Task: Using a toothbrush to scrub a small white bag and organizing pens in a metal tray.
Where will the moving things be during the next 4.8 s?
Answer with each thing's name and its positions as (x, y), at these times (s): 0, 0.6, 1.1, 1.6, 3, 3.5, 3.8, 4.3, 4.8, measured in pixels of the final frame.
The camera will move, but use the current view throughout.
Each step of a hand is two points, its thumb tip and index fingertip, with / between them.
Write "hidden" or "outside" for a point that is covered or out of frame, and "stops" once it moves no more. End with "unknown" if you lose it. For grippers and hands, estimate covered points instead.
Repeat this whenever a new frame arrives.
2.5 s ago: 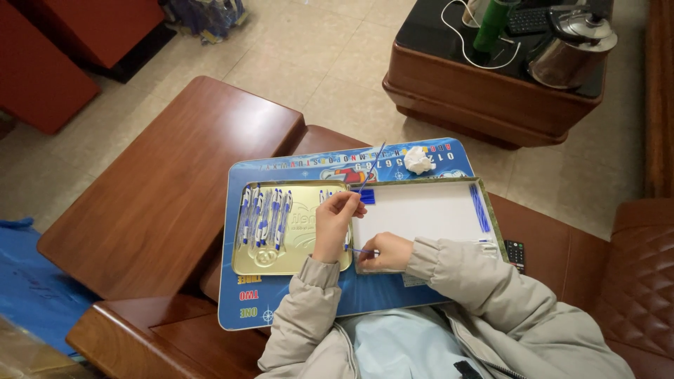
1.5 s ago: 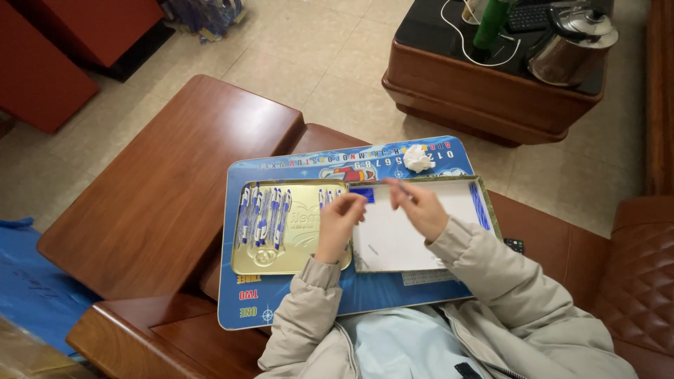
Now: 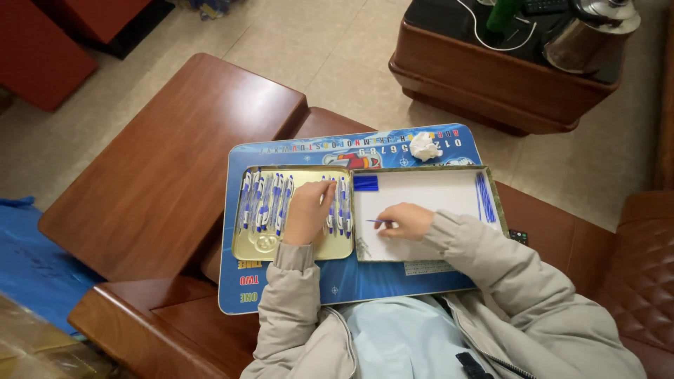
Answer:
blue and white pen with clear barrel: hidden hidden (325, 202) (325, 202) (315, 188) (313, 173) (367, 188) (393, 193) (386, 202)
thin blue ink refill: (380, 222) (362, 224) (360, 221) (393, 198) hidden (489, 162) (456, 205) (428, 225) (420, 222)
left hand: (335, 187)/(337, 185) (336, 190)/(339, 188) (318, 192)/(321, 190) (321, 199)/(322, 193) (313, 201)/(309, 203) (309, 185)/(309, 178) (367, 197)/(364, 187) (386, 199)/(390, 191) (381, 194)/(385, 188)
right hand: (380, 234)/(375, 228) (360, 226)/(356, 223) (356, 226)/(358, 220) (394, 205)/(387, 197) (488, 167)/(503, 154) (477, 164)/(462, 165) (435, 195)/(424, 191) (410, 216)/(395, 206) (407, 215)/(393, 202)

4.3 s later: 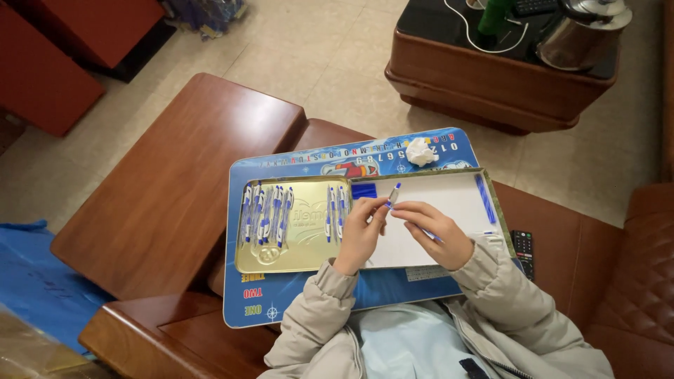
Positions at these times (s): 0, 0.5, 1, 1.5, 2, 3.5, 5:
blue and white pen with clear barrel: (391, 200) (384, 209) (398, 216) (397, 220) (421, 240) (395, 215) (476, 215)
thin blue ink refill: (425, 231) (418, 227) (435, 210) (451, 194) (465, 201) (408, 201) (488, 220)
short blue pen cap piece: hidden hidden hidden hidden (434, 220) (363, 187) (363, 187)
left hand: (384, 206)/(388, 198) (379, 201)/(383, 195) (398, 217)/(396, 202) (405, 223)/(401, 209) (419, 246)/(424, 237) (386, 209)/(380, 186) (396, 218)/(400, 211)
right hand: (407, 222)/(392, 212) (405, 221)/(390, 209) (417, 210)/(410, 209) (442, 200)/(428, 192) (443, 205)/(433, 203) (402, 203)/(396, 209) (474, 229)/(477, 224)

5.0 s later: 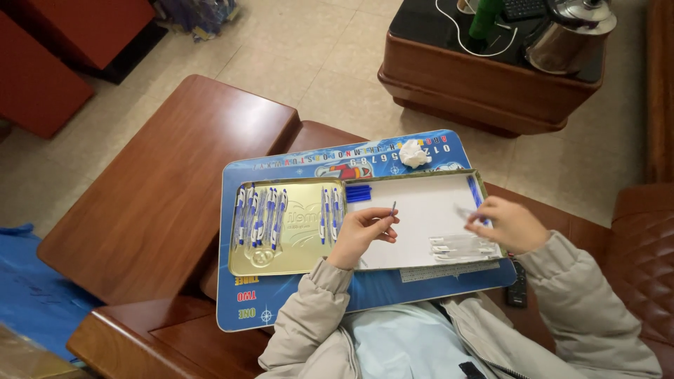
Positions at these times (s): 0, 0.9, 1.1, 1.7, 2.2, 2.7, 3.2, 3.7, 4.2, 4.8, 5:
thin blue ink refill: (481, 220) (470, 228) (453, 218) (436, 208) (421, 215) (463, 172) (416, 222) (360, 223) (363, 218) (417, 204) (453, 198)
thin blue ink refill: (394, 208) (395, 211) (407, 228) (408, 223) (404, 224) (394, 210) (323, 183) (323, 183) (325, 184) (350, 199) hidden
left hand: (391, 219)/(395, 211) (393, 219)/(396, 213) (402, 235)/(404, 228) (402, 232)/(404, 225) (403, 232)/(405, 225) (390, 221)/(393, 214) (325, 189)/(329, 184) (324, 189)/(327, 183) (327, 189)/(331, 184) (355, 204)/(356, 198) (307, 199)/(302, 195)
right hand: (467, 229)/(470, 224) (465, 240)/(466, 236) (437, 223)/(429, 205) (416, 214)/(413, 199) (404, 215)/(399, 209) (442, 177)/(438, 168) (410, 228)/(405, 224) (360, 240)/(352, 231) (364, 234)/(358, 226) (408, 208)/(401, 198) (458, 206)/(458, 200)

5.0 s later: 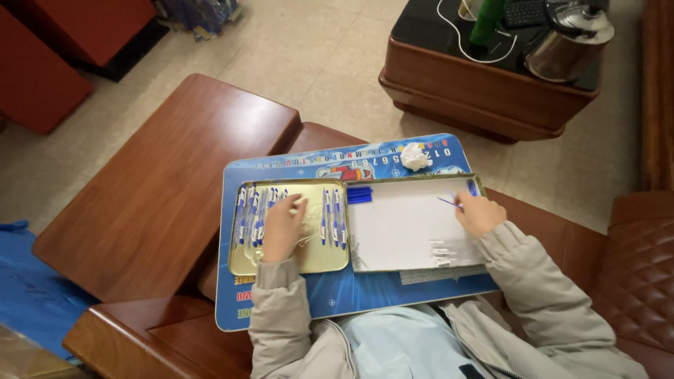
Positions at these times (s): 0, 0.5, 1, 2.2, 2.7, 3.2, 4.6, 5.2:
blue and white pen with clear barrel: (284, 216) (284, 216) (286, 205) (296, 173) (316, 174) (336, 188) (385, 218) (406, 259)
thin blue ink refill: (452, 203) (453, 195) (457, 195) hidden hidden (455, 225) (417, 212) (454, 188)
left hand: (308, 201)/(303, 197) (296, 210)/(285, 205) (287, 220)/(277, 216) (296, 193)/(290, 173) (313, 188)/(308, 180) (334, 192)/(336, 186) (392, 227)/(383, 215) (414, 257)/(417, 247)
right hand: (457, 211)/(457, 205) (462, 205)/(465, 201) (472, 205)/(471, 205) unknown

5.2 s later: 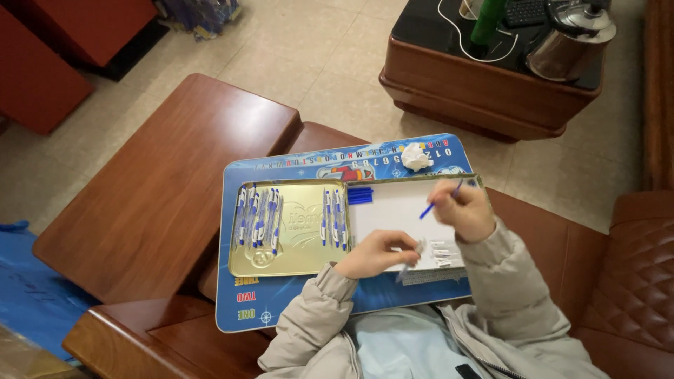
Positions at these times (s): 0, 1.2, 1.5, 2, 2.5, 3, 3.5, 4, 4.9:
blue and white pen with clear barrel: (411, 261) (425, 278) (425, 278) (427, 277) (403, 262) (405, 193) (479, 141) (465, 227) hidden
thin blue ink refill: (458, 188) (378, 184) (371, 187) (372, 188) (386, 191) (442, 188) (460, 203) (477, 216) (442, 186)
thin blue ink refill: hidden hidden hidden hidden hidden hidden (408, 200) (389, 194) (399, 208)
short blue pen cap piece: (428, 210) (369, 191) (361, 190) (361, 190) (361, 190) (361, 190) hidden hidden hidden
left hand: (418, 257)/(420, 247) (422, 287)/(428, 278) (421, 286)/(427, 278) (421, 284)/(427, 277) (411, 252)/(416, 242) (374, 206)/(373, 197) (394, 222)/(397, 219) (386, 214)/(390, 211) (376, 224)/(377, 219)
right hand: (430, 194)/(425, 197) (385, 193)/(383, 189) (380, 195)/(378, 192) (379, 197)/(376, 194) (383, 196)/(379, 194) (425, 195)/(417, 185) (468, 148)/(459, 144) (466, 232)/(466, 225) (426, 198)/(422, 193)

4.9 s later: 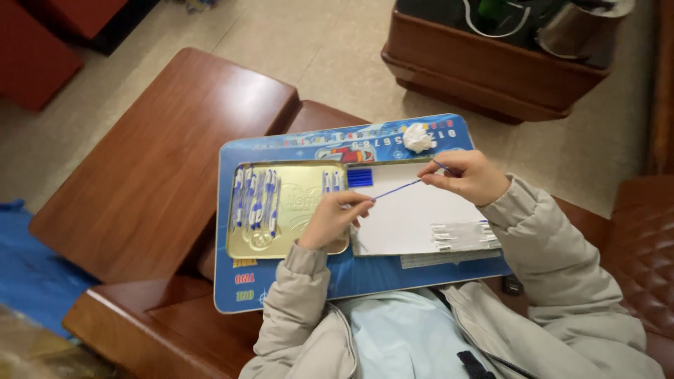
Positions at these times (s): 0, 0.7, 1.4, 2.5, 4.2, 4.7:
blue and white pen with clear barrel: (274, 203) (274, 203) (274, 203) (274, 203) (318, 197) (329, 194)
thin blue ink refill: (442, 166) (368, 234) (405, 173) (475, 173) (625, 243) hidden
thin blue ink refill: (397, 189) (331, 177) (382, 187) hidden hidden hidden
left hand: (374, 206)/(375, 201) (318, 192)/(321, 189) (377, 202)/(380, 203) (386, 234)/(377, 239) (311, 202)/(310, 194) (321, 199)/(321, 191)
right hand: (425, 179)/(421, 174) (363, 246)/(361, 241) (393, 174)/(385, 167) (467, 182)/(488, 144) (560, 257)/(567, 251) unknown

